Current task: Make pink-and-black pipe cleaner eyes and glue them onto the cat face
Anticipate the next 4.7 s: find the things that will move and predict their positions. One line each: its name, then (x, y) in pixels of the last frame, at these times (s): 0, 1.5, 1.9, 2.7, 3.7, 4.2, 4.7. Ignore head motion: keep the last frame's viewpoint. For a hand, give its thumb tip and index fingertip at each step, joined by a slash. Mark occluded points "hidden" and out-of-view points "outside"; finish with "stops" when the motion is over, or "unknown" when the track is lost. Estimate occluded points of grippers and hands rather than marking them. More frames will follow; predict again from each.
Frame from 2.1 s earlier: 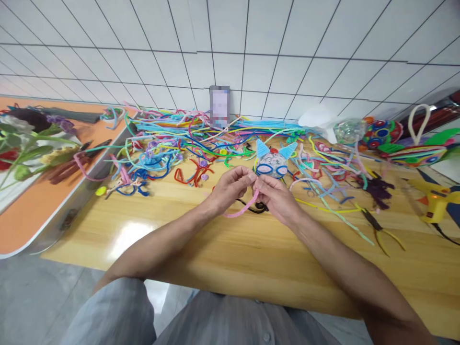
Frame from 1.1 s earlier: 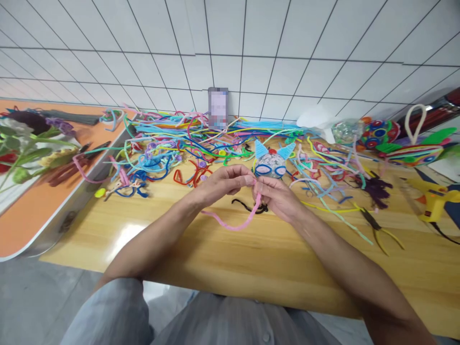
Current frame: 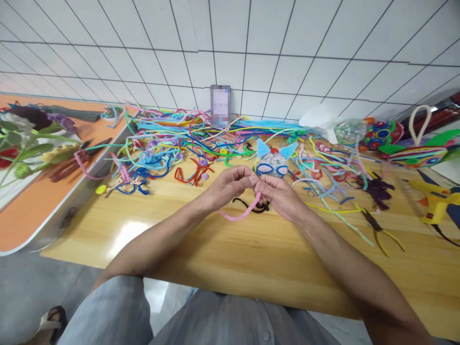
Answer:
pink pipe cleaner: (252, 204) (253, 203) (257, 209) (252, 199) (262, 204) (259, 203) (256, 195)

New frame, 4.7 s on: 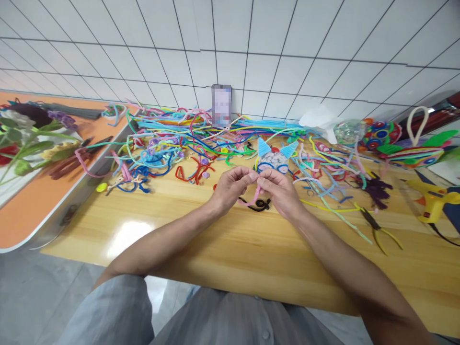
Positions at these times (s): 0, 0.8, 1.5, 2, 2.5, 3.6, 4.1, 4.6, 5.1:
pink pipe cleaner: (257, 193) (266, 201) (259, 195) (269, 208) (270, 212) (247, 195) (248, 195) (271, 201) (274, 200)
left hand: (263, 173)/(255, 179) (261, 182)/(261, 186) (260, 175)/(252, 181) (261, 182)/(257, 184) (268, 188)/(259, 187) (247, 193)/(249, 199) (247, 194)/(249, 199) (269, 196)/(267, 197) (274, 199)/(266, 201)
right hand: (256, 178)/(258, 182) (260, 183)/(264, 188) (256, 180)/(255, 179) (263, 182)/(263, 185) (265, 188)/(268, 187) (249, 194)/(254, 198) (250, 195)/(252, 199) (268, 196)/(271, 200) (272, 199)/(269, 201)

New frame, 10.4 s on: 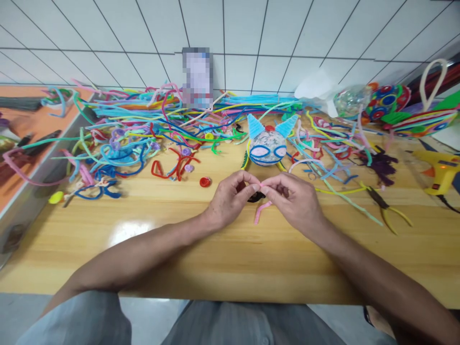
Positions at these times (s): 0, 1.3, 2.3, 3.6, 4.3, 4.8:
pink pipe cleaner: (262, 190) (266, 194) (261, 195) (269, 199) (266, 196) (265, 194)

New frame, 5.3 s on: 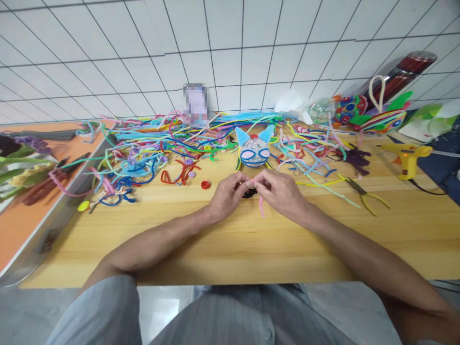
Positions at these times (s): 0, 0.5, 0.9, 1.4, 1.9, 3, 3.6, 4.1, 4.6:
pink pipe cleaner: (254, 186) (256, 185) (253, 184) (253, 184) (250, 182) (247, 173) stops
left hand: (254, 182)/(250, 187) (255, 183)/(253, 186) (250, 178)/(248, 184) (252, 181)/(249, 186) (250, 178)/(251, 183) (245, 168)/(246, 174) stops
right hand: (255, 182)/(257, 188) (255, 184)/(257, 190) (252, 181)/(255, 187) (252, 182)/(253, 187) (254, 178)/(254, 186) (247, 169)/(250, 175) (247, 172)/(249, 178) (245, 173)/(248, 179) (247, 174)/(249, 183)

